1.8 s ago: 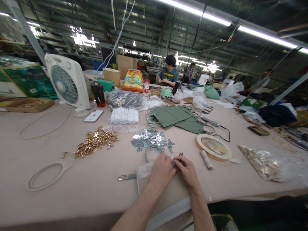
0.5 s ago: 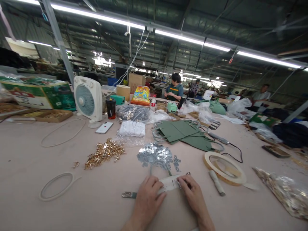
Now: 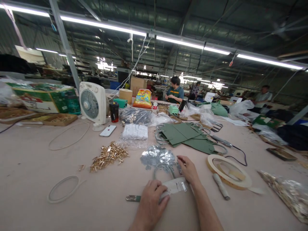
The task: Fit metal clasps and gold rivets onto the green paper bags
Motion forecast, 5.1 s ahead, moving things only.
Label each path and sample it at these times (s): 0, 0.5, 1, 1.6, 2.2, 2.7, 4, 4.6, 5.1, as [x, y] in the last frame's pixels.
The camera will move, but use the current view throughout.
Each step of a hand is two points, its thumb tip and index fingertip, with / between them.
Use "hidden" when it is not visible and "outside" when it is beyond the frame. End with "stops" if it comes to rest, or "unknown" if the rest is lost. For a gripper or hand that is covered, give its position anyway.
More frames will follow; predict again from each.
flat bag panel with green handle and straps: [174, 213] [174, 213] [174, 213] [174, 213] [174, 213] [174, 213] [175, 221] [174, 215] [176, 221]
small silver backing plate: hidden hidden [176, 160] [169, 178] [160, 191] [157, 195] [154, 199] stops
silver slotted clasp plate: hidden hidden hidden hidden hidden hidden hidden [180, 165] [188, 168]
left hand: [166, 198]/[169, 193] [167, 201]/[168, 191] [168, 201]/[168, 189] [162, 206]/[161, 190] [155, 206]/[156, 199] [153, 203]/[155, 204] [156, 207]/[157, 192] stops
right hand: [179, 160]/[177, 158] [175, 161]/[172, 159] [176, 159]/[176, 159] [168, 180]/[168, 175] [163, 189]/[161, 187] [162, 191]/[160, 189] [163, 192]/[162, 185] [180, 168]/[181, 166] [190, 168]/[190, 166]

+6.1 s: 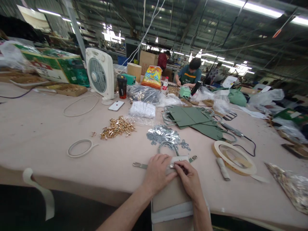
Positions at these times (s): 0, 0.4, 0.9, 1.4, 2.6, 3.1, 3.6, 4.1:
gray wrapped pressing tool: [223, 169] [223, 169] [223, 169] [223, 169] [224, 168] [216, 166] [202, 167] [200, 169]
left hand: [176, 174]/[173, 159] [174, 173]/[173, 158] [172, 172]/[174, 165] [169, 167]/[173, 165] [169, 165]/[173, 161] [171, 172]/[173, 159] [184, 175]/[193, 165] [187, 174]/[191, 165]
right hand: [176, 166]/[174, 166] [176, 165]/[174, 165] [175, 164]/[174, 164] [176, 166]/[174, 163] [222, 165]/[228, 162] [215, 164]/[217, 160] [220, 162]/[208, 159] [220, 164]/[210, 166]

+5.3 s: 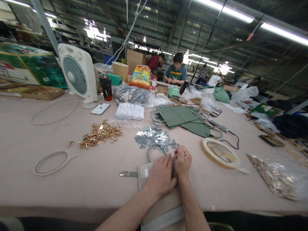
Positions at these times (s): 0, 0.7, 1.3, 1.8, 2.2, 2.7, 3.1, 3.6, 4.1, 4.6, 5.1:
gray wrapped pressing tool: [177, 160] [177, 156] [185, 160] [182, 161] [186, 174] [187, 174] [185, 175] [172, 172] [170, 173] [165, 167] [169, 166]
left hand: [176, 177]/[175, 159] [180, 179]/[174, 161] [180, 179]/[174, 161] [180, 179]/[174, 162] [180, 179]/[174, 160] [161, 174]/[167, 167] [163, 175]/[166, 168] [162, 173]/[165, 167] [161, 173]/[165, 167] [161, 172]/[164, 168] [163, 176]/[162, 163]
right hand: [180, 146]/[176, 154] [181, 139]/[178, 146] [195, 150]/[189, 157] [190, 148]/[186, 157] [201, 163]/[195, 170] [198, 163]/[191, 167] [197, 164]/[190, 168] [187, 160]/[179, 166] [185, 164]/[177, 170] [174, 155]/[168, 163] [179, 152]/[173, 159]

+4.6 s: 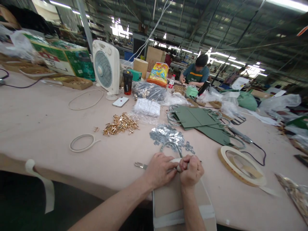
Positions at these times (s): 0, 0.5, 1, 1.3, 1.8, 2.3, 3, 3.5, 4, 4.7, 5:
gray wrapped pressing tool: [185, 167] [189, 166] [181, 157] [182, 159] [187, 164] [184, 174] [178, 171] [180, 165] [174, 159] [177, 164] [181, 165]
left hand: [176, 171]/[179, 168] [178, 175]/[178, 162] [177, 172]/[176, 164] [178, 175]/[177, 163] [178, 179]/[177, 162] [178, 181]/[176, 162] [176, 179]/[175, 161] [177, 180]/[174, 163] [175, 176]/[172, 166] [179, 177]/[173, 166] [180, 179]/[173, 164]
right hand: [194, 156]/[186, 163] [199, 154]/[191, 161] [184, 143]/[181, 152] [190, 148]/[185, 157] [195, 152]/[190, 162] [196, 165]/[192, 175] [187, 163]/[182, 173] [186, 150]/[183, 161] [174, 148]/[173, 158] [181, 153]/[179, 165] [187, 154]/[185, 166]

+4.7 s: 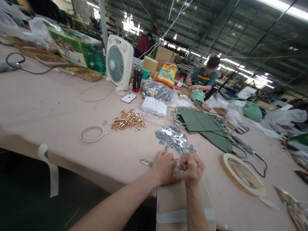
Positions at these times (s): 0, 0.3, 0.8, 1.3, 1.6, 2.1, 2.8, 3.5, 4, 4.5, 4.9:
gray wrapped pressing tool: [185, 164] [190, 166] [197, 179] [197, 179] [196, 180] [175, 180] [173, 176] [172, 169] [170, 162] [174, 167] [174, 169]
left hand: [184, 178]/[178, 166] [185, 179]/[178, 164] [184, 181]/[181, 161] [162, 172]/[171, 163] [163, 173]/[170, 163] [162, 170]/[169, 162] [162, 169]/[168, 161] [167, 182]/[169, 168] [168, 181]/[169, 169] [168, 186]/[170, 168] [169, 187]/[170, 171]
right hand: [190, 155]/[188, 166] [197, 156]/[194, 168] [215, 173]/[208, 179] [215, 172]/[207, 177] [214, 174]/[206, 176] [186, 172]/[179, 179] [184, 171]/[177, 177] [184, 156]/[178, 163] [178, 146]/[173, 154] [184, 156]/[180, 167] [178, 159]/[176, 171]

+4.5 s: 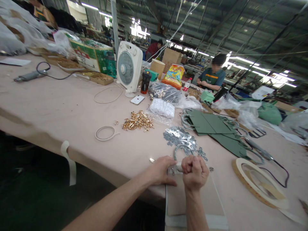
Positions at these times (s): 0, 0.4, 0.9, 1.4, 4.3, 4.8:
flat bag panel with green handle and straps: [193, 196] [193, 196] [193, 196] [197, 192] [174, 166] [174, 166]
gray wrapped pressing tool: [185, 167] [185, 169] [192, 172] hidden hidden [253, 192]
strip of cream tape: [71, 163] [71, 163] hidden hidden outside hidden
left hand: [178, 186]/[179, 169] [179, 187]/[179, 172] [179, 182]/[183, 167] [176, 176]/[181, 164] outside [152, 172]/[150, 175]
right hand: [195, 157]/[191, 167] [189, 159]/[187, 172] [192, 163]/[189, 173] unknown

